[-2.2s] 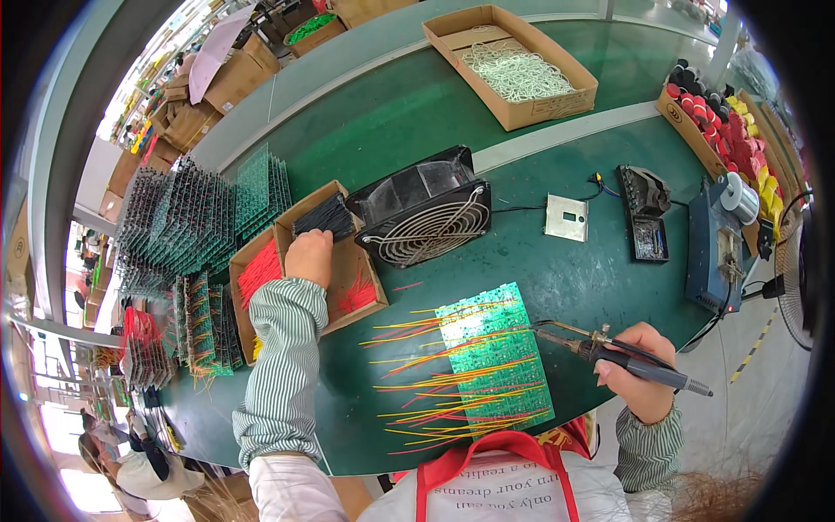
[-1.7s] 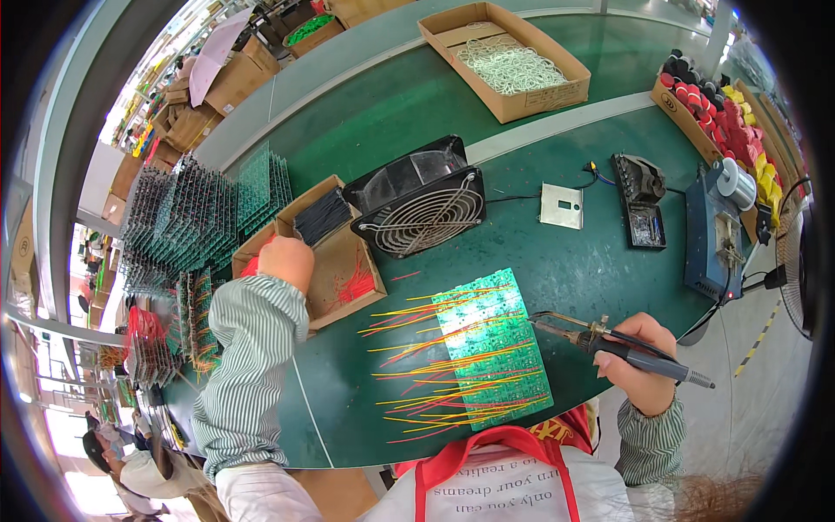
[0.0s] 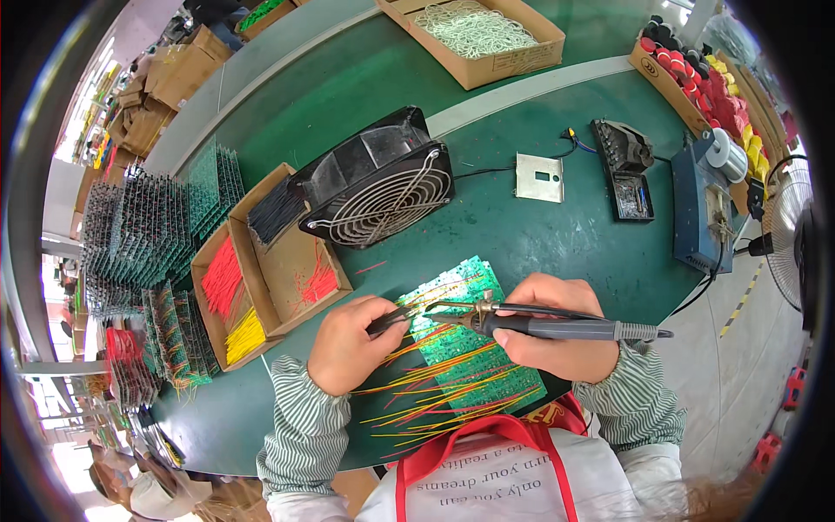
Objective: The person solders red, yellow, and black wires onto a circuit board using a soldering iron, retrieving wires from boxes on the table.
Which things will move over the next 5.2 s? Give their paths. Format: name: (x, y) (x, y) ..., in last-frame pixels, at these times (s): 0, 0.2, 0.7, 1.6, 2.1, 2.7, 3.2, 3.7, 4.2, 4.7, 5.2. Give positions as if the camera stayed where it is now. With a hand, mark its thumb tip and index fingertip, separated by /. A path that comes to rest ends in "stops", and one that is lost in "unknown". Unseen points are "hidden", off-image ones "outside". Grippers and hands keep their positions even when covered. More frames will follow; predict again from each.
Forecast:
soldering iron: (541, 326) (537, 324) (539, 323) (574, 324) (573, 324) (556, 315) (569, 312) (580, 307) (581, 304) (600, 297) (597, 295)
bunch of black wires: (389, 320) (387, 319) (387, 319) (262, 386) (373, 321) (408, 306) (408, 308) (430, 296) (430, 295) (449, 285) (452, 280)
left hand: (401, 327)/(393, 317) (402, 328)/(392, 318) (402, 328)/(392, 319) (293, 370)/(291, 369) (381, 327)/(370, 318) (422, 314)/(408, 306) (415, 311)/(403, 305) (441, 304)/(432, 294) (442, 303)/(432, 294) (452, 292)/(442, 280) (461, 291)/(450, 280)
right hand: (503, 336)/(514, 317) (497, 335)/(508, 316) (500, 333)/(512, 316) (541, 334)/(549, 317) (537, 332)/(545, 315) (518, 323)/(530, 307) (535, 319)/(545, 304) (548, 312)/(556, 298) (549, 310)/(558, 295) (569, 304)/(576, 290) (566, 302)/(575, 288)

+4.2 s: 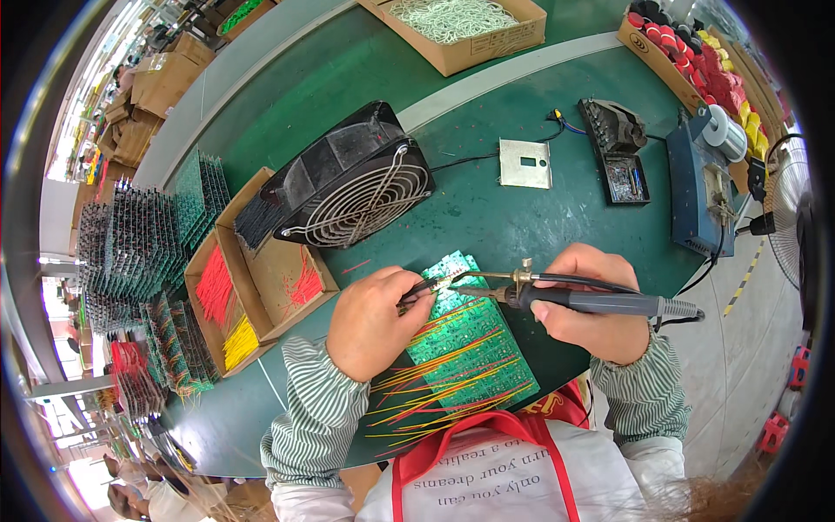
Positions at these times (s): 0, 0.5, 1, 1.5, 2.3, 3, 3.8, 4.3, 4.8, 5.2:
soldering iron: (571, 300) (591, 292) (589, 290) (590, 344) (533, 356) (563, 346) (583, 340) (583, 334) (596, 335) (607, 327)
bunch of black wires: (416, 292) (434, 283) (437, 277) (350, 286) (390, 347) (410, 340) (367, 329) (434, 324) (419, 322) (454, 313)
left hand: (428, 300)/(418, 291) (438, 289)/(427, 278) (447, 287)/(436, 276) (377, 297)/(367, 290) (405, 352)/(396, 345) (422, 345)/(414, 333) (374, 324)/(368, 315) (446, 329)/(436, 319) (423, 323)/(413, 316) (460, 321)/(451, 309)
right hand: (537, 307)/(547, 291) (559, 301)/(566, 285) (555, 298)/(565, 282) (555, 350)/(567, 331) (501, 366)/(514, 346) (529, 354)/(539, 339) (549, 349)/(561, 332) (549, 342)/(561, 327) (562, 342)/(574, 325) (575, 332)/(586, 316)

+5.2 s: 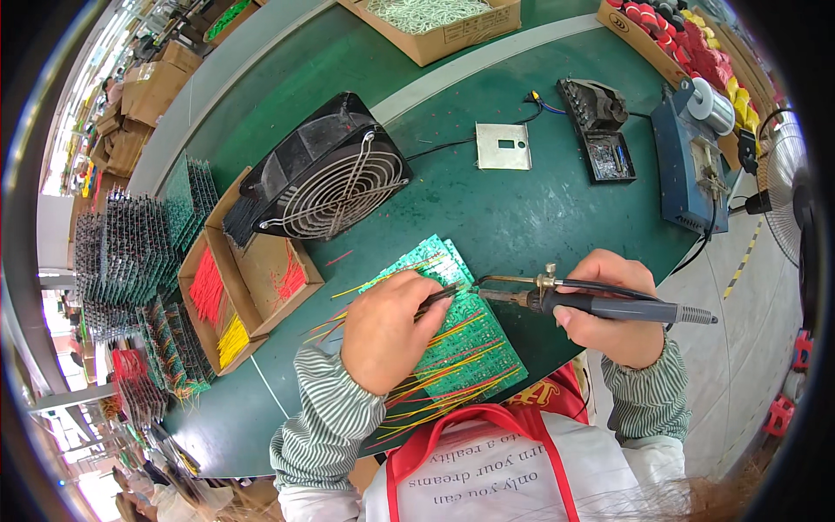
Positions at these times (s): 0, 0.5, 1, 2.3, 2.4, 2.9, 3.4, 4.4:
soldering iron: (594, 305) (596, 304) (558, 364) (557, 364) (551, 365) (535, 361) (550, 359) (561, 350)
bunch of black wires: (436, 298) (439, 295) (388, 368) (380, 367) (383, 368) (383, 369) (384, 369) (416, 350)
left hand: (443, 305)/(433, 294) (446, 302)/(436, 292) (399, 367)/(391, 359) (387, 367)/(381, 358) (393, 368)/(388, 359) (394, 371)/(385, 364) (396, 371)/(387, 364) (426, 352)/(417, 345)
right hand: (560, 312)/(570, 295) (562, 313)/(572, 295) (528, 371)/(538, 353) (526, 374)/(535, 355) (519, 377)/(529, 357) (502, 376)/(510, 356) (518, 370)/(527, 350) (528, 362)/(538, 344)

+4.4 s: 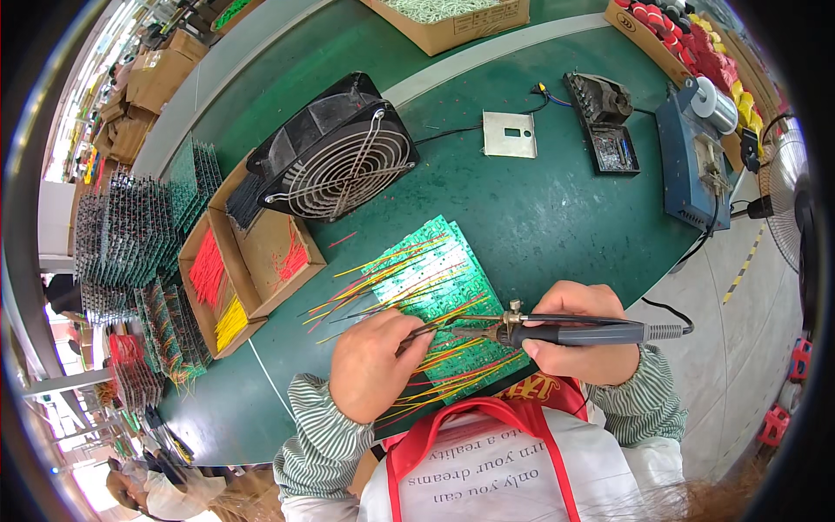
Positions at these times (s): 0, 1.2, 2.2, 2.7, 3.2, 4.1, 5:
soldering iron: (564, 334) (584, 326) (608, 317) (622, 326) (565, 375) (576, 373) (582, 367)
bunch of black wires: (416, 334) (435, 323) (457, 309) (457, 308) (407, 376) (380, 370) (429, 364)
left hand: (426, 337)/(417, 329) (448, 327)/(437, 319) (467, 315)/(458, 305) (459, 316)/(450, 306) (420, 377)/(413, 370) (396, 376)/(390, 367) (440, 366)/(431, 358)
right hand: (530, 347)/(540, 328) (553, 336)/(564, 318) (576, 324)/(587, 307) (589, 334)/(603, 315) (534, 389)/(544, 373) (543, 383)/(554, 368) (548, 374)/(561, 358)

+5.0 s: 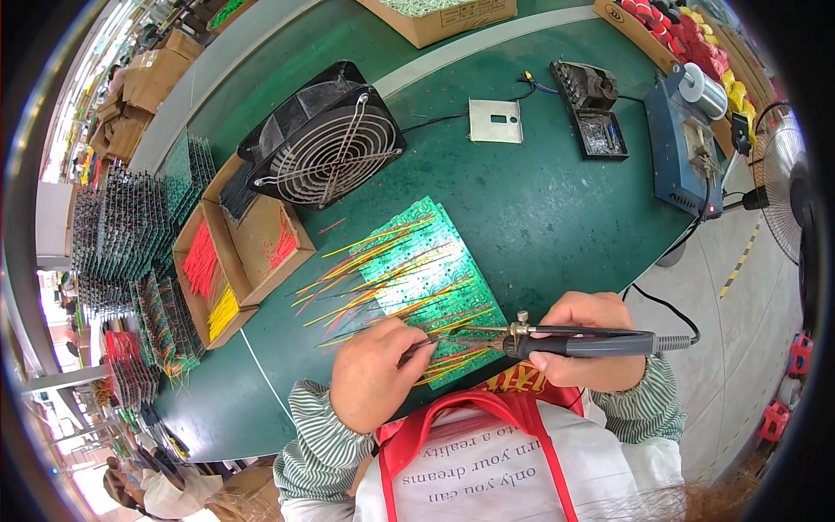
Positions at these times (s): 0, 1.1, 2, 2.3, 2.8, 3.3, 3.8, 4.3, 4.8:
soldering iron: (571, 346) (600, 335) (610, 327) (624, 336) (571, 392) (553, 385) (571, 383) (584, 379) (580, 375)
bunch of black wires: (416, 347) (438, 334) (462, 319) (461, 320) (412, 390) (412, 383) (411, 384) (435, 377) (438, 371)
left hand: (427, 349)/(419, 341) (446, 338)/(438, 332) (470, 324)/(463, 316) (468, 325)/(462, 317) (423, 391)/(418, 386) (423, 387)/(417, 382) (420, 388)/(414, 383) (436, 378)/(431, 372) (445, 374)/(439, 370)
right hand: (536, 354)/(549, 338) (566, 346)/(581, 327) (578, 335)/(591, 317) (591, 343)/(606, 325) (542, 405)/(553, 387) (526, 400)/(532, 380) (540, 394)/(550, 378) (554, 386)/(565, 374) (551, 385)/(562, 371)

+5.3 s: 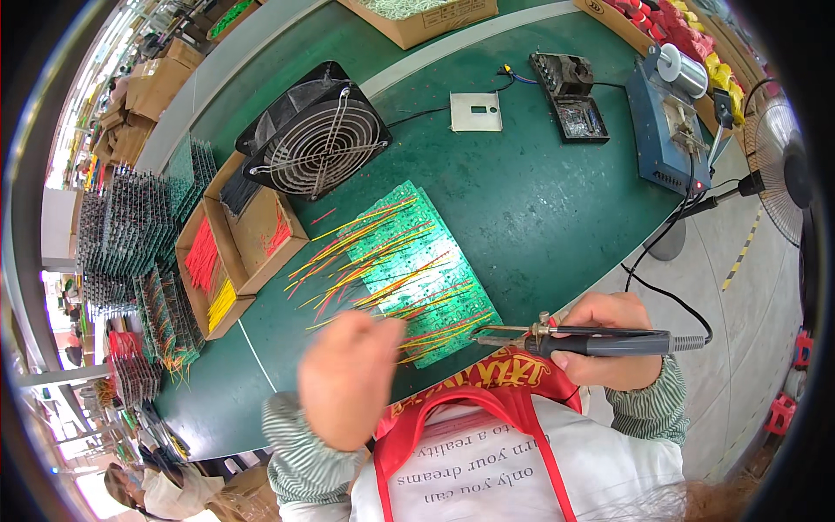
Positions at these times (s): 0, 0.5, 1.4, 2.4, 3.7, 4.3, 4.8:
soldering iron: (590, 345) (586, 336) (604, 307) (599, 287) (606, 321) (604, 281) (573, 246)
single black wire: hidden hidden hidden (236, 191) (465, 326) hidden hidden
left hand: (393, 341)/(390, 330) (450, 343)/(446, 339) (301, 295)/(301, 292) (233, 198)/(229, 194) (463, 334)/(455, 330) (392, 355)/(392, 347) (272, 219)/(267, 223)
right hand: (559, 355)/(571, 339) (557, 346)/(566, 331) (575, 319)/(587, 301) (567, 298)/(583, 281) (576, 335)/(587, 319) (574, 287)/(584, 271) (541, 257)/(553, 240)

